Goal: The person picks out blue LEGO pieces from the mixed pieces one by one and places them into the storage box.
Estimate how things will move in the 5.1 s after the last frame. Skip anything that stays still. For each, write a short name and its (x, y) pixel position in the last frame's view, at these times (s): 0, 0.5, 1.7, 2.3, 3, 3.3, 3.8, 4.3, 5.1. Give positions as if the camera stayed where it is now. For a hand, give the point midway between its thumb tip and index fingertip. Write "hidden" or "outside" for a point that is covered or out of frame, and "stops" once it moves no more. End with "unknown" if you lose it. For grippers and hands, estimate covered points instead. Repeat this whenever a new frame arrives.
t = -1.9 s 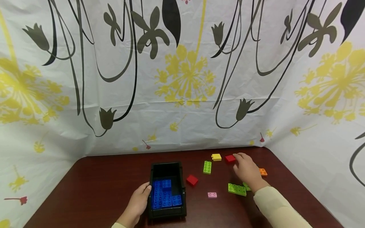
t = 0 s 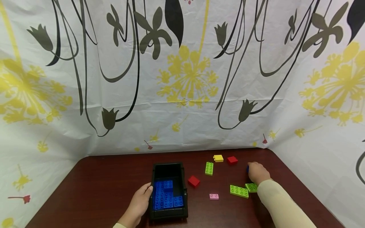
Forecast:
blue LEGO brick: (248, 168) (248, 168) (226, 162) (213, 166) (197, 172) (192, 174) (183, 179) (178, 182) (174, 187)
right hand: (253, 167) (252, 169) (228, 162) (215, 167) (199, 173) (194, 175) (185, 179) (180, 182) (177, 187)

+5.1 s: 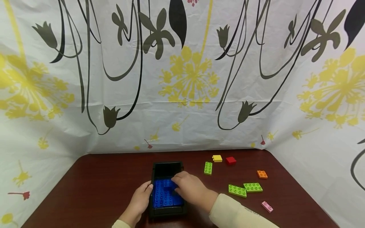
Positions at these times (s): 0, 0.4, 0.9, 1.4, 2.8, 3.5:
right hand: (177, 185) (178, 190) (179, 191) (178, 190) (180, 193) (178, 194)

